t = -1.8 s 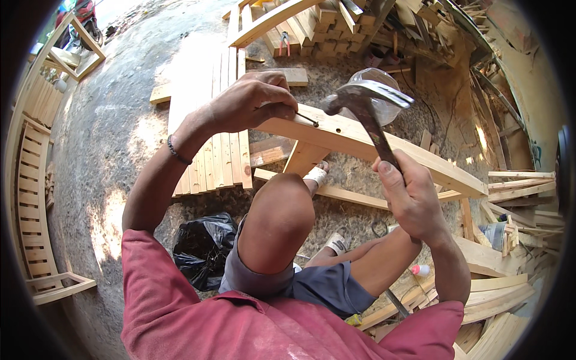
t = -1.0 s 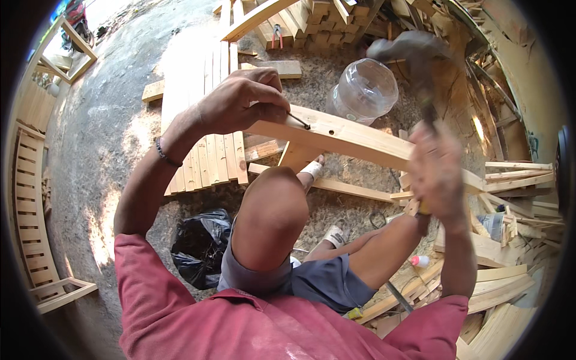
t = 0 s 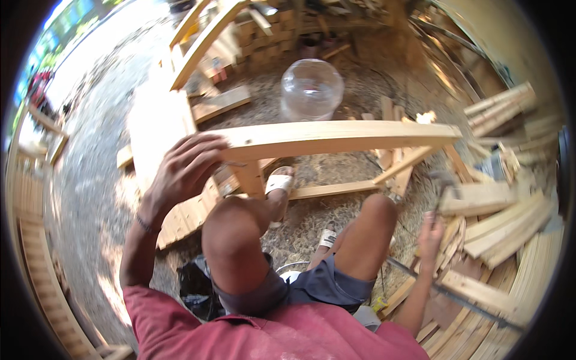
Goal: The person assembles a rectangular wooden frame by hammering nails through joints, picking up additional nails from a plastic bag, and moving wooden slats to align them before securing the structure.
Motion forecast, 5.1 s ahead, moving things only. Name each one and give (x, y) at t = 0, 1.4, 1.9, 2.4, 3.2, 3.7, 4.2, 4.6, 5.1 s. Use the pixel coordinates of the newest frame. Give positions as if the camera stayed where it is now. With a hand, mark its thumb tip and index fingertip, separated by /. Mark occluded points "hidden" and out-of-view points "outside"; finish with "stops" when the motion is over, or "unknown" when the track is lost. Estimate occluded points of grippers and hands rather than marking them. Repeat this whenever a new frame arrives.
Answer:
rectangular wooden frame: (328, 155) (468, 194) (465, 184) (357, 146) (313, 187) (312, 184) (306, 182) (307, 171) (304, 158)
long steel nail: (234, 164) hidden hidden hidden (164, 131) (166, 127) (166, 129) hidden hidden
left hand: (222, 162)/(222, 153) (459, 96)/(440, 57) (261, 33)/(267, 54) (159, 88)/(165, 77) (154, 188)/(172, 148) (153, 184)/(171, 145) (151, 176)/(171, 140) (115, 161)/(126, 118) (345, 141)/(298, 115)
right hand: (430, 217)/(424, 222) (435, 230)/(432, 227) (510, 232)/(510, 210) (481, 232)/(488, 205) (427, 215)/(426, 196) (428, 212)/(429, 195) (425, 212)/(429, 193) (436, 209)/(435, 188) (441, 186)/(439, 173)

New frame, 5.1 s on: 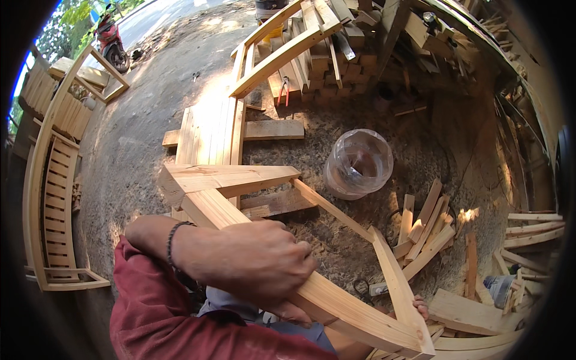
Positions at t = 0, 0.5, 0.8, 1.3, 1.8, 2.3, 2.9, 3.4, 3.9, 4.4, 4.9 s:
rectangular wooden frame: (301, 252) (363, 210) (351, 211) (349, 134) outside outside (227, 23) (253, 30) (259, 36) stops
left hand: (295, 311)/(283, 259) (353, 221)/(360, 200) (318, 243)/(314, 216) (162, 357)/(169, 359) (211, 299)/(219, 308) (159, 240)/(169, 247) (174, 284)/(187, 292) (157, 284)/(170, 290) (175, 196)/(180, 199) (224, 99)/(218, 103) (243, 311)/(228, 284)
right hand: (412, 318)/(421, 305) (435, 285)/(470, 248) (404, 275)/(411, 241) (424, 177)/(421, 175) outside outside (251, 5)/(249, 14) (291, 14)/(291, 22) (288, 50)/(293, 53) (219, 83)/(215, 96) (391, 266)/(388, 266)

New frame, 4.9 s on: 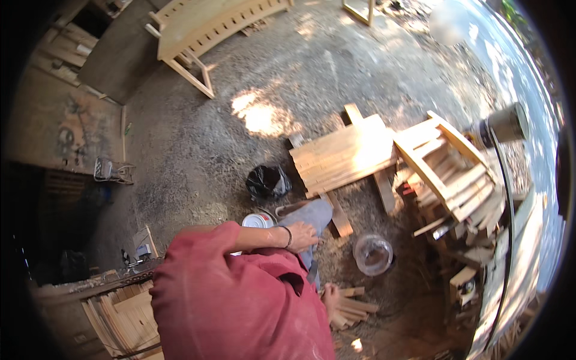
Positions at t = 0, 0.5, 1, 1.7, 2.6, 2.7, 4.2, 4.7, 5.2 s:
left hand: (305, 252)/(309, 242) (264, 230)/(265, 222) (252, 230)/(248, 228) (253, 219)/(249, 218) (249, 269)/(247, 268) (249, 272)/(244, 269) (247, 240)/(246, 238) (262, 238)/(261, 236) (264, 235)/(266, 234)
right hand: (326, 284)/(325, 283) (283, 256)/(284, 256) (257, 270)/(253, 269) (279, 280)/(275, 281) (284, 274)/(277, 275) (285, 277)/(279, 278) (322, 263)/(320, 265) (293, 263)/(296, 263) (298, 260)/(299, 262)

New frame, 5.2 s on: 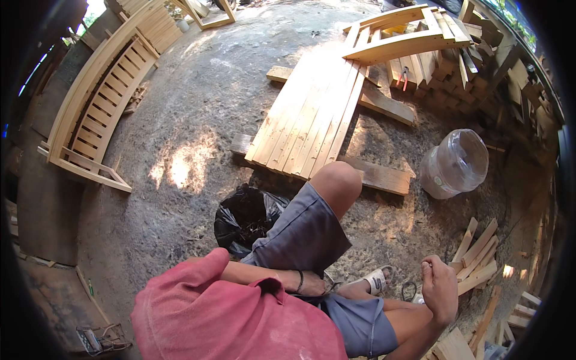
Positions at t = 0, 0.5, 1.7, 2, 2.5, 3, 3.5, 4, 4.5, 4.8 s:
pair of wooden slats: (340, 117) (340, 117) (343, 138) (342, 139) (349, 145) (350, 135) (327, 94) (321, 132) (306, 131) (306, 131)
left hand: (317, 295)/(317, 292) (318, 305)/(324, 301) (313, 191)/(323, 197) (312, 181)/(329, 192) (328, 183)/(337, 193) (333, 190)/(321, 179) (265, 151)/(256, 128) (241, 157)/(242, 135) (258, 186)/(258, 187) (239, 237)/(237, 234)
right hand: (426, 265)/(427, 267) (439, 275)/(437, 277) (439, 271)/(438, 272) (437, 269)/(436, 271) (436, 274)/(435, 275) (435, 270)/(434, 270) (433, 273)/(431, 276) (430, 270)/(430, 271) (428, 275)/(428, 280) (436, 258)/(439, 263)

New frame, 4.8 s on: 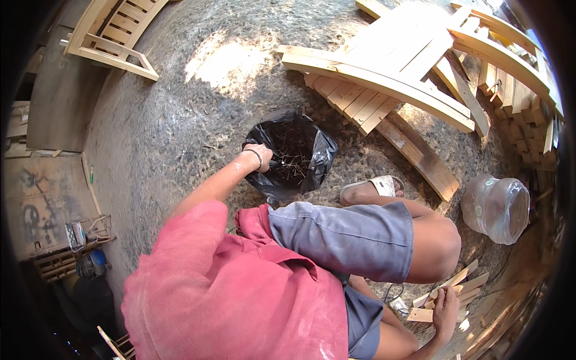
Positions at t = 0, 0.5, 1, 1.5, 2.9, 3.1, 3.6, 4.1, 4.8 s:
handful of small nails: hidden hidden hidden hidden (277, 143) (267, 137) (284, 140) hidden hidden
left hand: (264, 165)/(262, 160) (249, 140)/(256, 123) (286, 160)/(283, 150) (286, 158)/(285, 151) (273, 131)/(275, 132) (266, 130)/(270, 130) (288, 142)/(287, 139) (273, 144)/(273, 133) (259, 153)/(263, 141)

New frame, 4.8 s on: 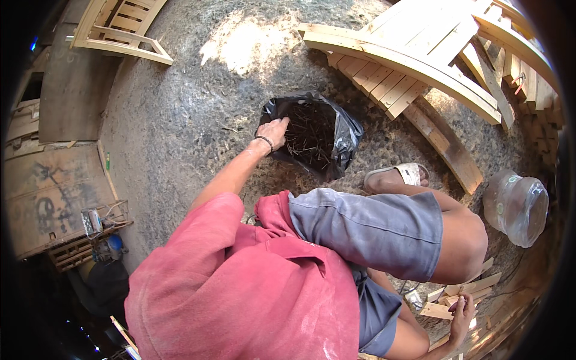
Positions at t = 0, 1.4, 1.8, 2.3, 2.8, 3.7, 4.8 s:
left hand: (281, 135)/(285, 122) (280, 146)/(274, 139) (277, 107)/(254, 106) (269, 136)/(269, 130) (273, 127)/(271, 124) (278, 133)/(276, 128) (293, 116)/(290, 115)

